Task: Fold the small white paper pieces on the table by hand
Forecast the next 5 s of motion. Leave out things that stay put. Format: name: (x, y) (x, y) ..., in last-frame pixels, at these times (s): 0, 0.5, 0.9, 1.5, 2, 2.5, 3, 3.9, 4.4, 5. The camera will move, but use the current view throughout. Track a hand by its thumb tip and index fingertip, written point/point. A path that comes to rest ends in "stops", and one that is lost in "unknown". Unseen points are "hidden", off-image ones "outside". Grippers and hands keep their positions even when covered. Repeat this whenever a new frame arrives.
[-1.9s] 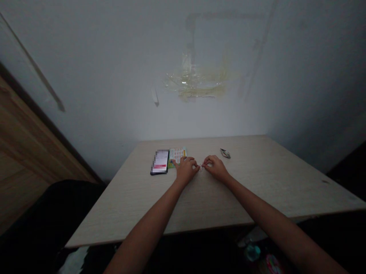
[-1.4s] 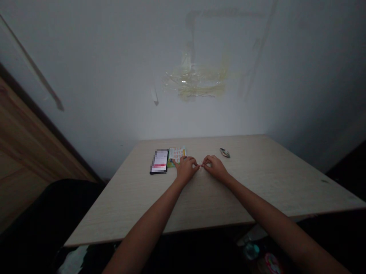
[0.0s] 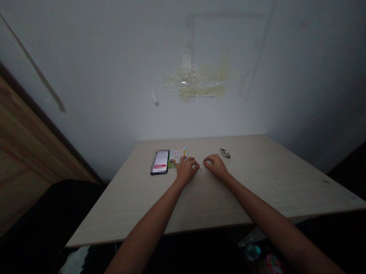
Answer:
left hand: (200, 166)/(199, 166) (199, 166)/(197, 166) (199, 166)/(197, 167) (198, 166)/(197, 167) (198, 166)/(196, 167) (198, 167)/(196, 167) (197, 166)/(196, 166) (198, 164)/(198, 164) (198, 164)/(198, 164) (196, 163)/(195, 157)

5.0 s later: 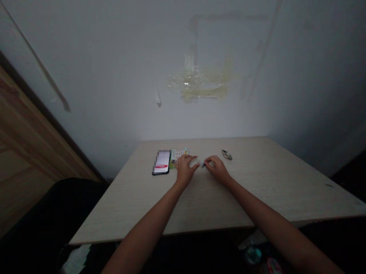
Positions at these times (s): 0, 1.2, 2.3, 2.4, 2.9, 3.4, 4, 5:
left hand: (198, 163)/(196, 158) (200, 167)/(201, 165) (201, 166)/(201, 163) (201, 166)/(201, 164) (196, 169)/(199, 167) (198, 170)/(198, 171) (198, 171)/(198, 171) (198, 172)/(199, 168)
right hand: (205, 163)/(204, 163) (203, 165)/(202, 165) (203, 166)/(202, 165) (204, 166)/(202, 165) (204, 168)/(202, 168) (203, 170)/(202, 170) stops

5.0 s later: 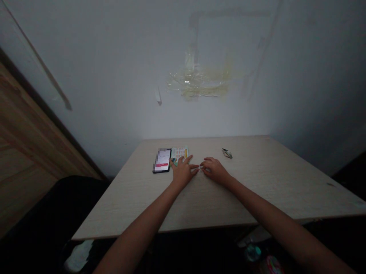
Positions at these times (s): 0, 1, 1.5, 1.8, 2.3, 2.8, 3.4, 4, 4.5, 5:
right hand: (203, 170)/(201, 170) (203, 169)/(202, 166) (204, 165)/(204, 164) (204, 165)/(204, 164) (205, 163)/(204, 161) (203, 166)/(205, 162) (204, 166)/(205, 162) (205, 165)/(205, 161) (203, 169)/(204, 168) (201, 167)/(202, 164)

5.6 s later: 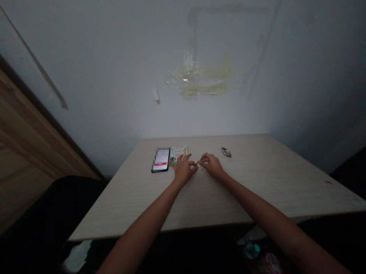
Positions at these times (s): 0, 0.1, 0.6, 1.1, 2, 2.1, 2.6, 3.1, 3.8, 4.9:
left hand: (197, 167)/(197, 167) (197, 167)/(197, 166) (197, 166)/(196, 165) (197, 167)/(197, 165) (197, 166)/(196, 164) (197, 166)/(196, 164) (197, 164)/(197, 164) (198, 163)/(198, 163) (197, 163)/(198, 163) (192, 160)/(193, 160)
right hand: (200, 163)/(201, 161) (199, 163)/(201, 161) (202, 167)/(204, 164) (200, 166)/(202, 164) (203, 166)/(201, 161) (203, 166)/(201, 163) (203, 166)/(202, 163) (202, 164)/(202, 163) (202, 163)/(202, 164) (207, 158)/(206, 160)

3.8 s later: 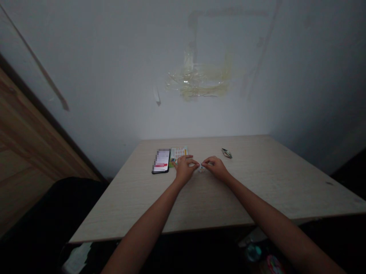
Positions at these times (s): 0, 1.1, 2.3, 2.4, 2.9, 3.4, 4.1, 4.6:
right hand: (202, 164)/(203, 165) (207, 159)/(207, 161) (207, 162)/(206, 161) (208, 163)/(205, 162) (205, 168)/(206, 165) stops

